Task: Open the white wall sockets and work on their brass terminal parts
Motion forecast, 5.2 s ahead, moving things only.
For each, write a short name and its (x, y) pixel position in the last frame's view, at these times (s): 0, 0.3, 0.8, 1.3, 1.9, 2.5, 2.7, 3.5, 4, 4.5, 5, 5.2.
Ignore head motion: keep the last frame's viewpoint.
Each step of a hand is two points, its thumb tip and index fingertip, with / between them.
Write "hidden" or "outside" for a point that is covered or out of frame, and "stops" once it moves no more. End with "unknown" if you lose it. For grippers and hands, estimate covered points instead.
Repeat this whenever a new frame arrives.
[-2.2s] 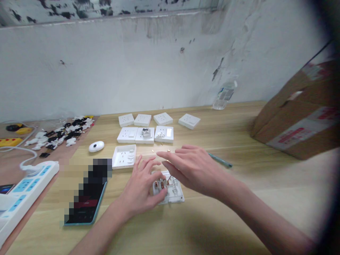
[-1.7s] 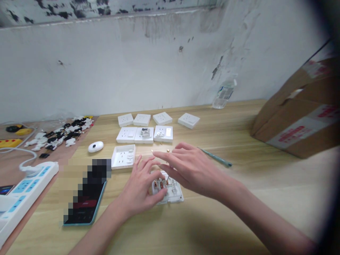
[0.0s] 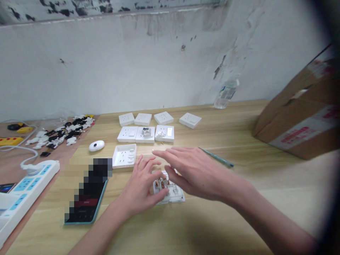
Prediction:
purple-handled screwdriver: (169, 177) (170, 177) (172, 176) (184, 144) (180, 150) (183, 151) (175, 156) (174, 157) (175, 142) (177, 146) (181, 153) (182, 153)
white socket base with brass terminals: (169, 188) (169, 188) (169, 188) (165, 191) stops
small brass terminal: hidden hidden hidden hidden hidden hidden hidden hidden hidden (164, 150) (162, 161) (162, 161)
left hand: (167, 190)/(168, 179) (167, 190)/(167, 180) (167, 190)/(165, 181) (162, 194)/(162, 185) (152, 170)/(155, 165) (153, 171)/(155, 165) (155, 170)/(156, 163) (155, 168)/(159, 167) (152, 167)/(157, 166) (155, 166)/(158, 164) (161, 165)/(162, 166) (160, 165)/(162, 165)
right hand: (167, 166)/(156, 158) (168, 167)/(157, 158) (174, 169)/(162, 161) (186, 143)/(180, 140) (182, 148)/(177, 145) (185, 149)/(180, 145) (178, 154)/(174, 152) (177, 154)/(173, 152) (178, 142)/(172, 140) (181, 147)/(175, 144) (185, 152)/(178, 145) (186, 152)/(180, 145)

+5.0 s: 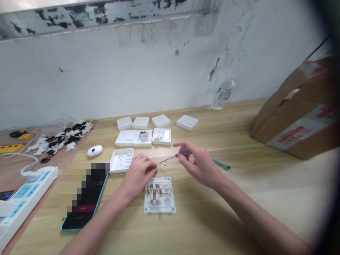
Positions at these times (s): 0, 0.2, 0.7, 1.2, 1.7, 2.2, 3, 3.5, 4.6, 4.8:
purple-handled screwdriver: (176, 156) (177, 156) (176, 157) (175, 158) (175, 158) (173, 157) (166, 156) (165, 156) (155, 155) (155, 155)
small brass terminal: (159, 164) (159, 165) (158, 167) (158, 167) (158, 168) (157, 167) (155, 168) stops
right hand: (180, 155)/(173, 148) (181, 155)/(174, 148) (180, 156)/(173, 149) (178, 154)/(173, 148) (178, 155)/(172, 148) (174, 155)/(171, 146) (167, 155)/(164, 145) (166, 156)/(162, 146) (154, 155)/(147, 143) (154, 154)/(147, 142)

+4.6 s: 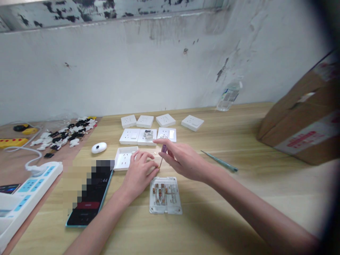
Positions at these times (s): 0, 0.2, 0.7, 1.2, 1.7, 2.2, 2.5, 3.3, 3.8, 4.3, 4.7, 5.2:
right hand: (162, 154)/(154, 142) (162, 154)/(154, 141) (162, 153)/(155, 141) (165, 152)/(158, 140) (166, 152)/(159, 141) (165, 153)/(159, 142) (165, 153)/(160, 142) (165, 153)/(160, 143) (163, 151)/(155, 143) (158, 147)/(153, 145) (159, 150)/(149, 141) (158, 151)/(149, 145)

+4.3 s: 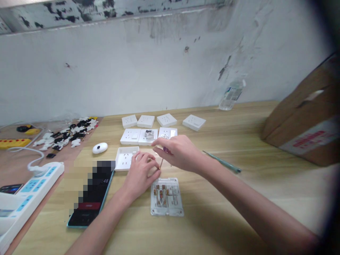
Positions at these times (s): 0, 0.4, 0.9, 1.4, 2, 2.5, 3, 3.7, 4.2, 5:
purple-handled screwdriver: (164, 155) (162, 159) (161, 162) (161, 162) (161, 162) (162, 160) (162, 160) (162, 156) (172, 157) hidden
small brass terminal: (160, 169) (160, 170) (161, 170) (160, 170) (160, 170) (161, 170) (161, 170) (161, 170) (158, 166) (148, 155)
left hand: (160, 169)/(159, 170) (160, 170)/(159, 170) (160, 170)/(160, 170) (160, 169)/(160, 171) (160, 169)/(160, 170) (160, 170)/(161, 170) (159, 169)/(160, 170) (159, 169)/(160, 171) (158, 168)/(158, 169) (148, 155)/(148, 155)
right hand: (159, 148)/(154, 145) (160, 150)/(149, 142) (159, 152)/(150, 145) (160, 152)/(153, 147) (158, 153)/(152, 149) (159, 151)/(153, 148) (159, 151)/(152, 147) (156, 154)/(152, 147) (169, 153)/(165, 150) (163, 157)/(159, 153)

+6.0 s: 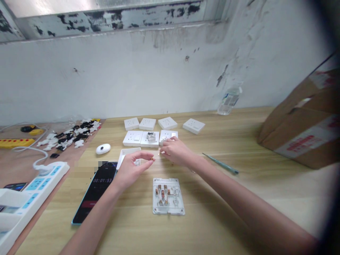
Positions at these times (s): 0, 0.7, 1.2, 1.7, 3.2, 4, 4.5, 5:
small brass terminal: (154, 159) (153, 159) (160, 164) (165, 168) (164, 167) (163, 166) (165, 168) (168, 171)
left hand: (153, 160)/(154, 157) (154, 161)/(155, 157) (159, 167)/(161, 163) (162, 170)/(166, 168) (162, 169)/(166, 165) (162, 169)/(166, 164) (165, 172)/(168, 166) (167, 173)/(173, 170)
right hand: (163, 152)/(163, 154) (161, 156)/(161, 158) (164, 168)/(167, 175) (167, 172)/(170, 180) (164, 165)/(166, 174) (163, 166)/(166, 176) (165, 169)/(166, 178) (168, 172)/(169, 180)

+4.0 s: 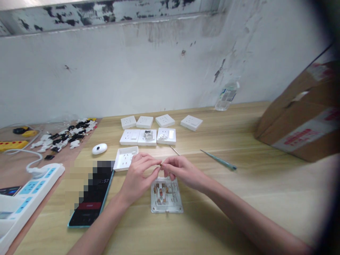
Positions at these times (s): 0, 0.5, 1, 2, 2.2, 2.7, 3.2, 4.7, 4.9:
purple-handled screwdriver: (177, 152) (177, 152) (177, 152) (177, 152) (177, 152) (177, 152) (177, 152) (186, 158) (187, 158)
small brass terminal: (160, 164) (162, 167) (166, 170) (163, 170) (162, 170) (165, 176) hidden hidden hidden
left hand: (160, 168)/(164, 163) (163, 170)/(166, 165) (165, 172)/(170, 168) (162, 171)/(164, 169) (162, 171)/(164, 169) (165, 176)/(166, 177) (172, 185)/(172, 185) (172, 186)/(174, 179) (175, 201)/(172, 180)
right hand: (161, 165)/(163, 174) (162, 168)/(164, 176) (166, 171)/(167, 179) (162, 175)/(161, 178) (162, 175)/(161, 179) (180, 163)/(179, 166) (187, 162)/(183, 157) (185, 163)/(185, 161) (189, 156)/(189, 160)

